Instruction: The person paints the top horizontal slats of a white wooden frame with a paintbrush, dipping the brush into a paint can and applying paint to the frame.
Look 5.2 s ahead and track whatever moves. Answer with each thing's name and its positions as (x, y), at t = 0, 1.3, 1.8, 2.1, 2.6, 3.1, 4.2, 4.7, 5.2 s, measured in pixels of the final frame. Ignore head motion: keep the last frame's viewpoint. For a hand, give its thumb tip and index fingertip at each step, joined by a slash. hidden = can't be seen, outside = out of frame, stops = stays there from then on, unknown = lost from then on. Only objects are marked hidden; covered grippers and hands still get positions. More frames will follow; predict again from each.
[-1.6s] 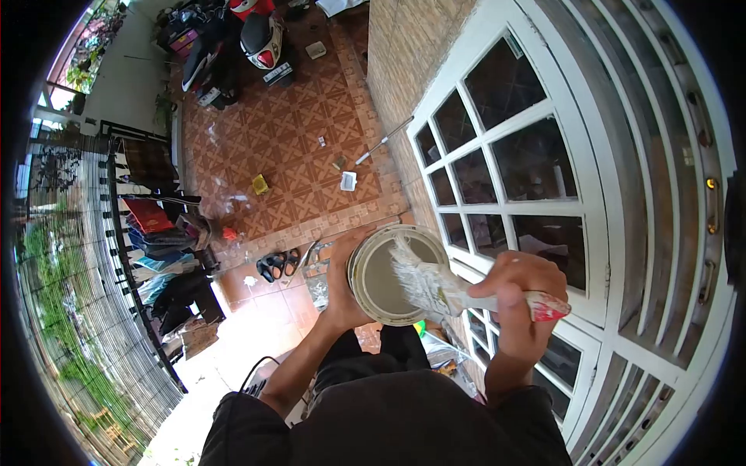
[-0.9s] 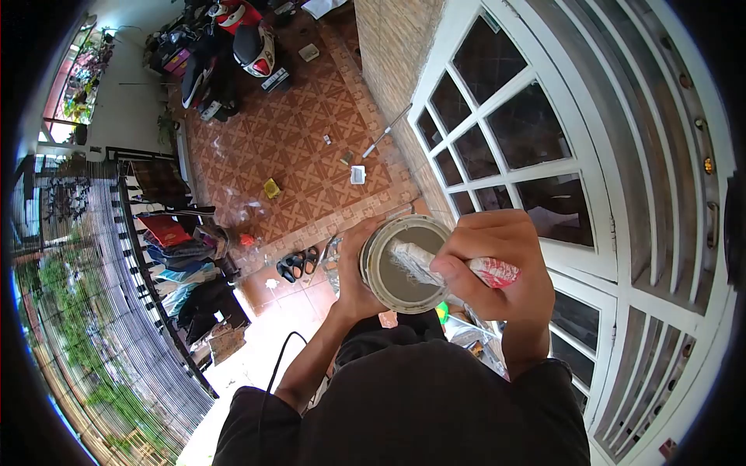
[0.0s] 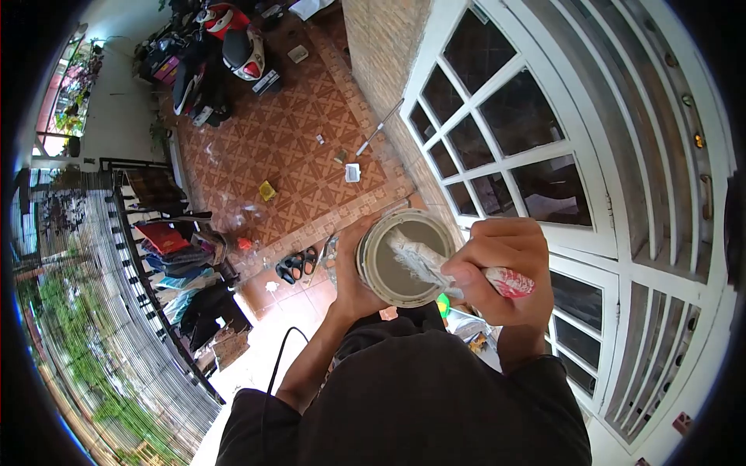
open paint can: (406, 259) (351, 284) (347, 281) (351, 285) (373, 300) (371, 287) (422, 190) (423, 149) (418, 148)
paint-covered brush with red-tipped handle: (449, 271) (360, 335) (343, 317) (348, 317) (386, 352) (444, 295) (488, 189) (461, 156) (458, 159)
left hand: (414, 284)/(369, 225) (367, 321)/(316, 253) (360, 308)/(308, 249) (363, 313)/(310, 252) (381, 325)/(333, 263) (385, 321)/(335, 255) (433, 224)/(391, 163) (431, 165)/(397, 132) (425, 161)/(395, 134)
right hand: (447, 270)/(463, 268) (356, 374)/(356, 337) (345, 366)/(340, 334) (348, 360)/(346, 328) (381, 391)/(390, 343) (543, 282)/(492, 276) (555, 205)/(519, 192) (493, 161)/(473, 151) (485, 160)/(466, 151)

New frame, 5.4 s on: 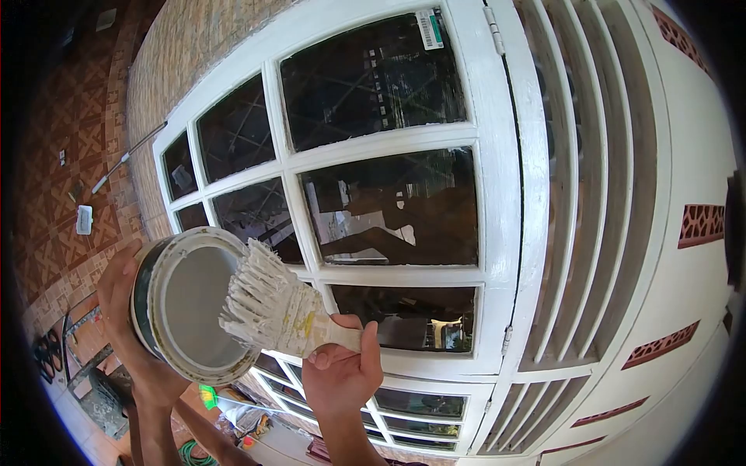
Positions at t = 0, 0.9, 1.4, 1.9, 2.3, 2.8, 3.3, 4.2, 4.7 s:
open paint can: (199, 306) (358, 353) (526, 317) (540, 307) (551, 278) (578, 286) (727, 254) hidden hidden
paint-covered brush with red-tipped handle: (303, 320) (426, 336) (531, 340) (550, 321) (566, 277) (564, 261) (570, 104) (560, 94) (564, 201)
left hand: (208, 328)/(130, 264) (352, 390)/(286, 290) (494, 380)/(566, 271) (512, 361)/(572, 265) (528, 343)/(579, 241) (547, 355)/(581, 260) unknown
right hand: (375, 328)/(339, 313) (491, 343)/(458, 332) (551, 365)/(535, 345) (560, 355)/(542, 338) (570, 328)/(553, 302) (570, 277)/(549, 267) (578, 113)/(552, 107) (563, 93)/(544, 92) (569, 210)/(547, 203)

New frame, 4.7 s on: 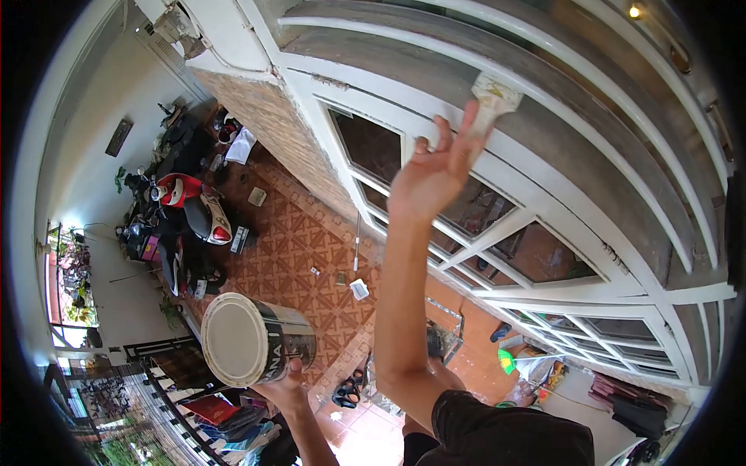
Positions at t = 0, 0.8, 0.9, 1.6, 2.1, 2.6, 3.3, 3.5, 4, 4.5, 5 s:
open paint can: (254, 340) (246, 357) (246, 361) (247, 362) (253, 361) (260, 365) (288, 355) (294, 352) (283, 352) (311, 358) (346, 365)
paint-covered brush with red-tipped handle: (492, 105) (295, 38) (302, 38) (391, 66) (593, 192) (589, 184) (654, 266) (614, 208) (668, 317) (421, 312) (421, 323)
left hand: (294, 361)/(230, 340) (279, 374)/(229, 357) (278, 377)/(227, 361) (278, 380)/(227, 361) (284, 385)/(235, 357) (291, 389)/(243, 355) (322, 391)/(265, 339) (322, 387)/(268, 334) (316, 383)/(270, 338) (350, 367)/(325, 356) (406, 358)/(387, 349)
right hand: (473, 138)/(491, 120) (292, 48)/(303, 40) (299, 50)/(310, 40) (391, 104)/(400, 82) (574, 240)/(579, 205) (577, 236)/(578, 196) (629, 309)/(636, 271) (604, 267)/(604, 227) (635, 358)/(651, 327) (443, 329)/(427, 328) (435, 329)/(424, 328)

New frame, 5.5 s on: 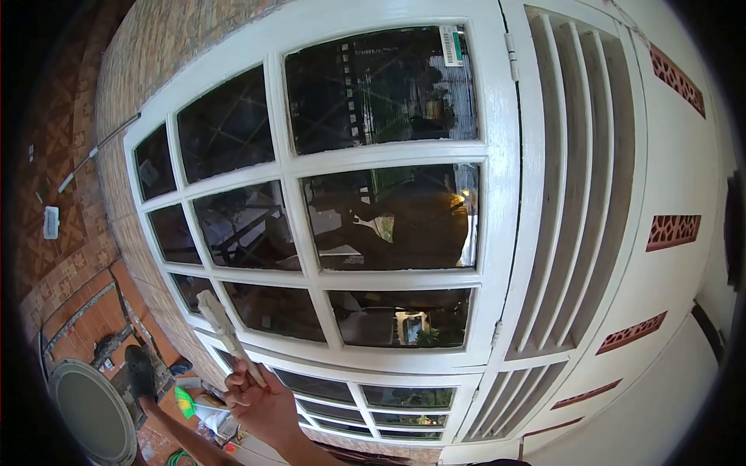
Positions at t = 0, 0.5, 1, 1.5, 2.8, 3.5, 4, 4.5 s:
paint-covered brush with red-tipped handle: (227, 332) (490, 212) (569, 184) (588, 163) (584, 191) (589, 150) (581, 65) (582, 213)
left hand: (189, 399)/(144, 374) (160, 437)/(101, 407) unknown
right hand: (263, 368)/(241, 362) (488, 273)/(477, 237) (570, 204)/(553, 189) (592, 173)/(571, 155) (581, 224)/(572, 199) (591, 161)/(579, 153) (578, 72)/(574, 73) (582, 215)/(568, 211)

